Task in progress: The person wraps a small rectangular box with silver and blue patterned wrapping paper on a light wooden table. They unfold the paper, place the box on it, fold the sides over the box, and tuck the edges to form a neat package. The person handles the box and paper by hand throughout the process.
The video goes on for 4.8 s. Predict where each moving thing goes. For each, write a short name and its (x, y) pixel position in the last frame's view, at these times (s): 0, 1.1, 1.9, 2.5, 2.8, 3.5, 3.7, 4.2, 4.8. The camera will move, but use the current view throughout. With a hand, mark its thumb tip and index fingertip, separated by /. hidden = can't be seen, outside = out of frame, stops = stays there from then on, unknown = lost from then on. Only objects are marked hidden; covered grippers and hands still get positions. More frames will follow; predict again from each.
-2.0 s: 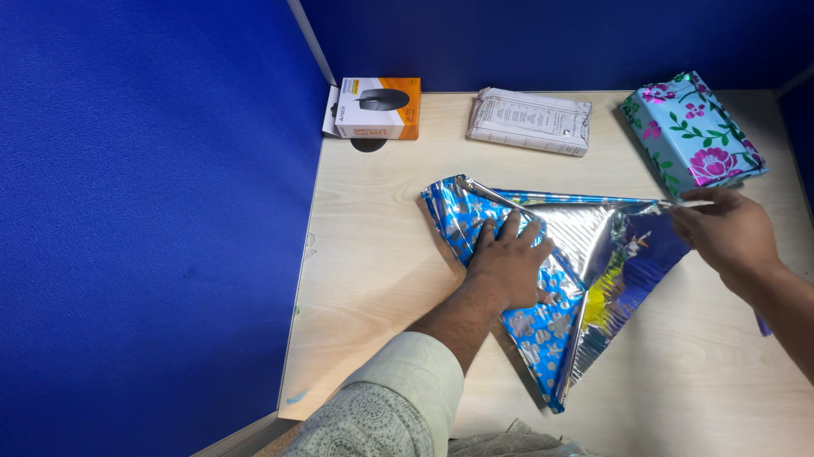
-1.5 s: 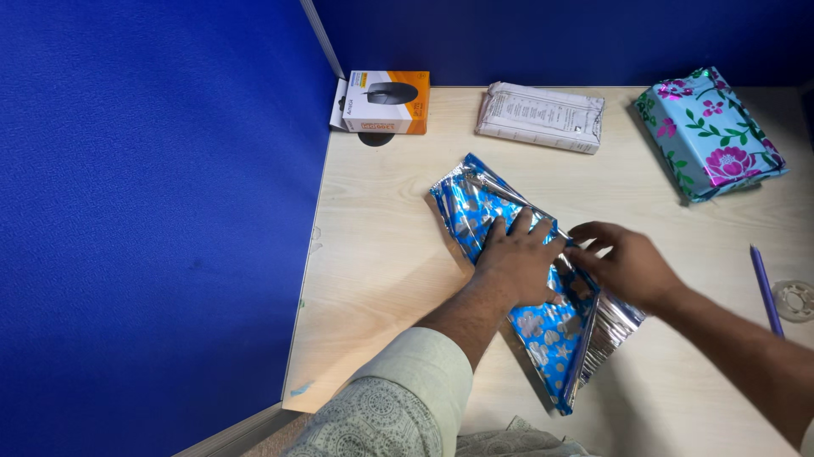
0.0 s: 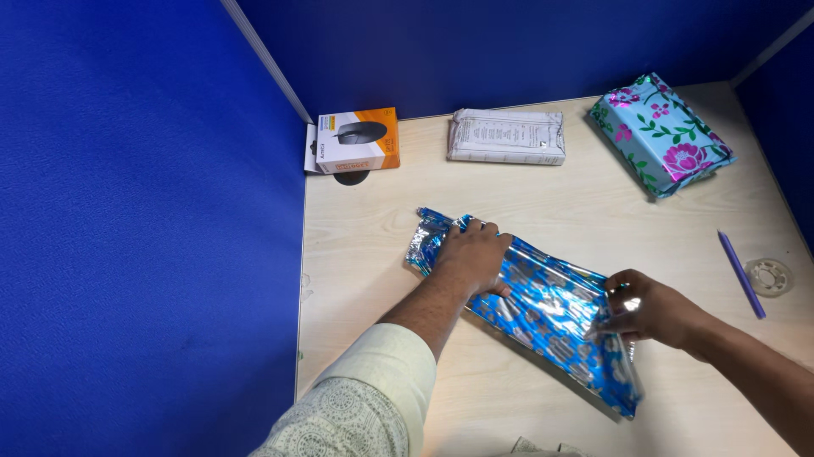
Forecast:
blue and silver foil wrapping paper: (537, 302) (506, 285) (514, 269) (516, 263) (511, 262) (516, 264) (517, 265) (519, 267) (508, 262)
yellow and white power bank box: hidden (503, 256) (521, 254) (516, 252) (514, 255) (511, 240) (511, 241) (511, 240) (502, 247)
left hand: (507, 297)/(507, 242) (521, 317)/(464, 281) (493, 289)/(464, 242) (503, 289)/(496, 249) (512, 297)/(510, 249) (511, 289)/(515, 235) (515, 287)/(516, 237) (513, 282)/(517, 233) (515, 270)/(484, 219)
right hand: (600, 320)/(606, 293) (550, 304)/(555, 299) (534, 259)/(538, 226) (538, 256)/(538, 226) (536, 239)/(535, 235) (549, 296)/(548, 296) (553, 280)/(553, 291) (550, 283)/(552, 294) (564, 284)/(554, 285)

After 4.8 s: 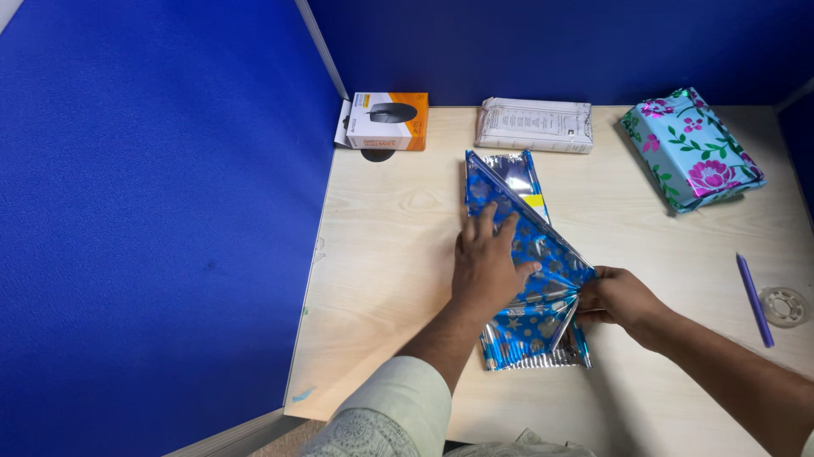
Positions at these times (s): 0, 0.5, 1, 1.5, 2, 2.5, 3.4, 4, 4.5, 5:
blue and silver foil wrapping paper: (529, 260) (522, 262) (525, 265) (538, 293) (533, 304) (542, 312) (551, 323) (551, 321) (555, 318) (548, 300)
left hand: (536, 268)/(512, 214) (528, 280)/(487, 227) (504, 254)/(523, 225) (508, 253)/(508, 246) (477, 301)/(496, 248) (508, 329)/(513, 265) (509, 268)/(511, 266) (512, 247)/(519, 248) (557, 244)/(551, 237) (536, 287)/(493, 257)
right hand: (583, 290)/(572, 290) (567, 291)/(563, 283) (576, 287)/(569, 285) (596, 286)/(593, 276) (630, 290)/(614, 272) (548, 355)/(565, 285) (562, 394)/(570, 285) (562, 396)/(569, 285) (561, 391)/(572, 279) (533, 342)/(591, 265)

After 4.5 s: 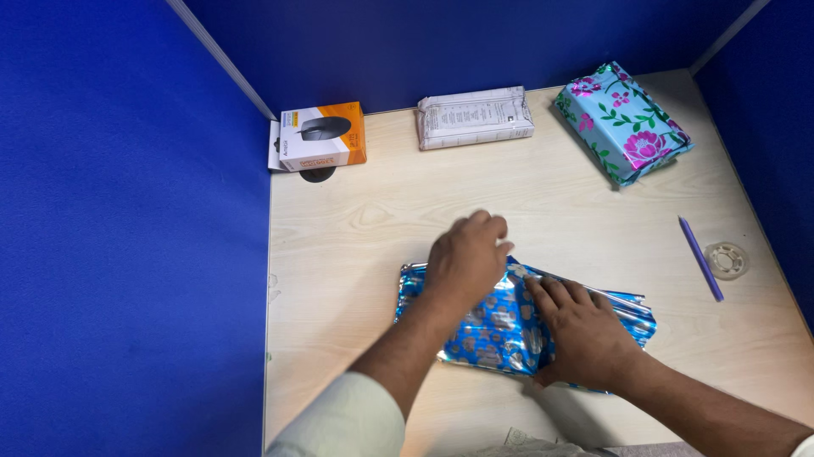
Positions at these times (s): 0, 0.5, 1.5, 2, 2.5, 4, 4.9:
blue and silver foil wrapping paper: (519, 320) (511, 300) (485, 306) (458, 294) (438, 289) (480, 290) (425, 312)
yellow and white power bank box: hidden hidden (472, 297) (451, 288) (436, 292) (488, 278) (438, 290)
left hand: (509, 245)/(502, 239) (497, 290)/(450, 266) (466, 307)/(429, 291) (462, 292)/(427, 267) (485, 298)/(405, 251) (453, 277)/(423, 252) (390, 293)/(378, 287)
right hand: (537, 392)/(531, 276) (503, 346)/(547, 256) (519, 269)/(524, 291) (527, 237)/(497, 274) (505, 249)/(475, 287) (536, 280)/(538, 246) (480, 297)/(506, 251)

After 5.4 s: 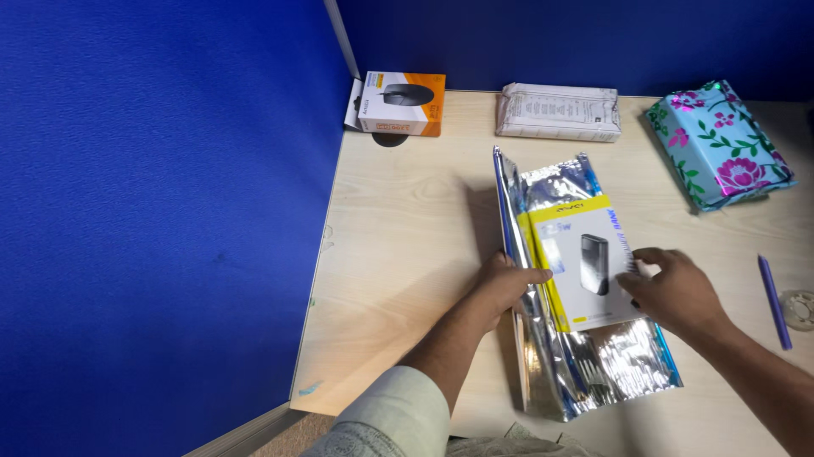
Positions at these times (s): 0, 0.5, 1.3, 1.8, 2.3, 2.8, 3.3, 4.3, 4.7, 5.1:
blue and silver foil wrapping paper: (566, 294) (560, 277) (510, 282) (528, 286) (547, 282) (568, 282) (564, 311) (520, 292) (526, 285) (550, 269)
yellow and white power bank box: (585, 263) (620, 256) (580, 252) (638, 246) (681, 240) (681, 240) (681, 240) (694, 240) (703, 244) (716, 241)
turquoise floral wrapped gift: (720, 143) (720, 143) (720, 143) (720, 143) (720, 143) (720, 143) (720, 143) (720, 143) (720, 143) (740, 138)
left hand: (545, 274)/(541, 264) (482, 267)/(481, 268) (483, 276)/(465, 257) (535, 308)/(536, 264) (520, 296)/(518, 257) (531, 281)/(509, 262) (546, 261)/(536, 270) (486, 262)/(463, 249) (484, 247)/(467, 245) (480, 231)/(477, 234)
right hand: (619, 279)/(637, 254) (594, 287)/(652, 229) (551, 292)/(601, 224) (602, 278)/(668, 224) (560, 288)/(566, 261) (595, 269)/(602, 250) (567, 270)/(552, 270) (576, 296)/(554, 274) (590, 271)/(600, 237) (634, 251)/(620, 234)

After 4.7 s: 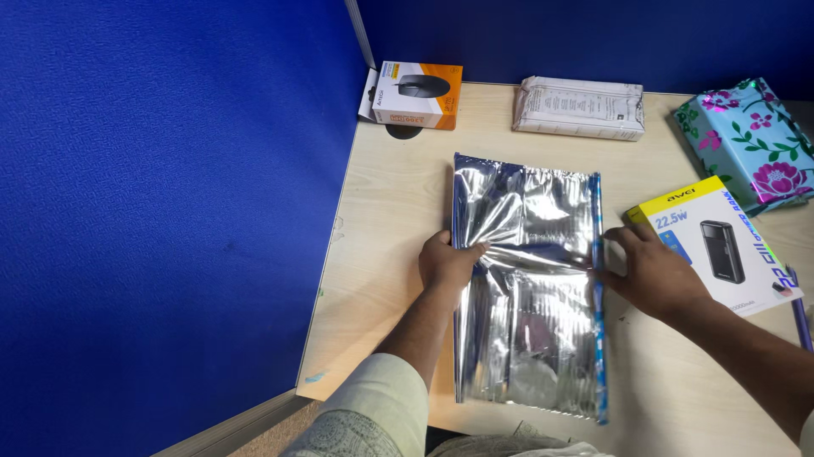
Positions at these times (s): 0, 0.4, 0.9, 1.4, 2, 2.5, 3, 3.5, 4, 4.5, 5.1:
blue and silver foil wrapping paper: (529, 284) (554, 269) (548, 268) (542, 261) (552, 261) (548, 262) (553, 260) (557, 262) (549, 258) (553, 264) (522, 250)
yellow and white power bank box: (712, 248) (725, 245) (737, 245) (743, 246) (743, 246) (743, 246) (743, 246) (751, 241) (750, 242) (744, 246) (744, 251)
turquoise floral wrapped gift: (747, 142) (754, 141) (755, 140) (769, 140) stops
left hand: (488, 246)/(471, 242) (485, 229)/(481, 232) (461, 236)/(453, 234) (453, 239)/(434, 244) (438, 235)/(413, 226) (451, 245)/(450, 240) (480, 250)/(461, 234) (490, 249)/(469, 236) (483, 240)/(488, 224) (513, 252)/(521, 242) (571, 323)/(628, 288)
right hand: (594, 272)/(606, 238) (640, 253)/(626, 236) (644, 254)/(646, 219) (633, 255)/(636, 242) (639, 269)/(647, 245) (654, 263)/(646, 241) (651, 260)/(660, 258) (656, 258)/(664, 250) (646, 261)/(697, 199) (651, 268)/(747, 203) (657, 267)/(739, 210)

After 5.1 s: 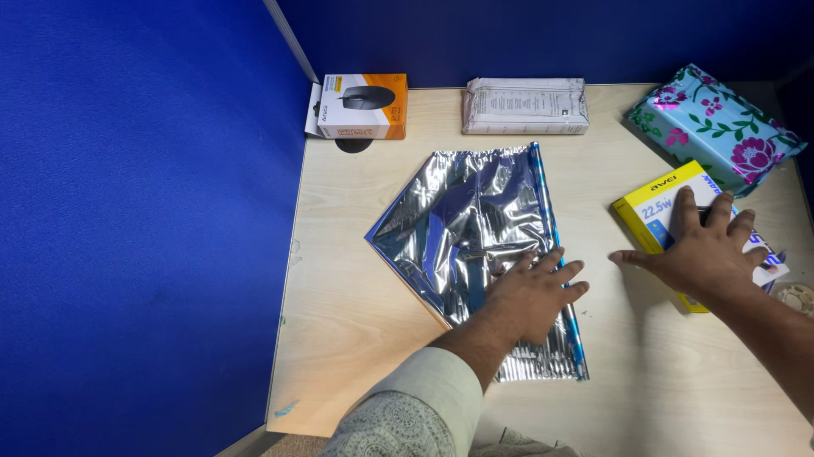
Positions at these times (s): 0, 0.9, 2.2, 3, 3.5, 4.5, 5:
blue and silver foil wrapping paper: (486, 254) (486, 253) (528, 262) (529, 266) (534, 260) (508, 250) (504, 250)
yellow and white power bank box: (697, 234) (558, 231) (581, 233) (578, 241) (592, 236) (545, 222) (572, 226)
left hand: (540, 323)/(590, 282) (547, 316)/(562, 285) (521, 303)/(514, 258) (522, 309)/(517, 260) (537, 300)/(532, 274) (530, 300)/(532, 256) (538, 314)/(526, 270)
right hand: (618, 256)/(689, 194) (544, 199)/(534, 227) (550, 252)/(619, 200) (546, 264)/(597, 208) (554, 262)/(616, 202) (569, 237)/(556, 198) (557, 246)/(595, 197)

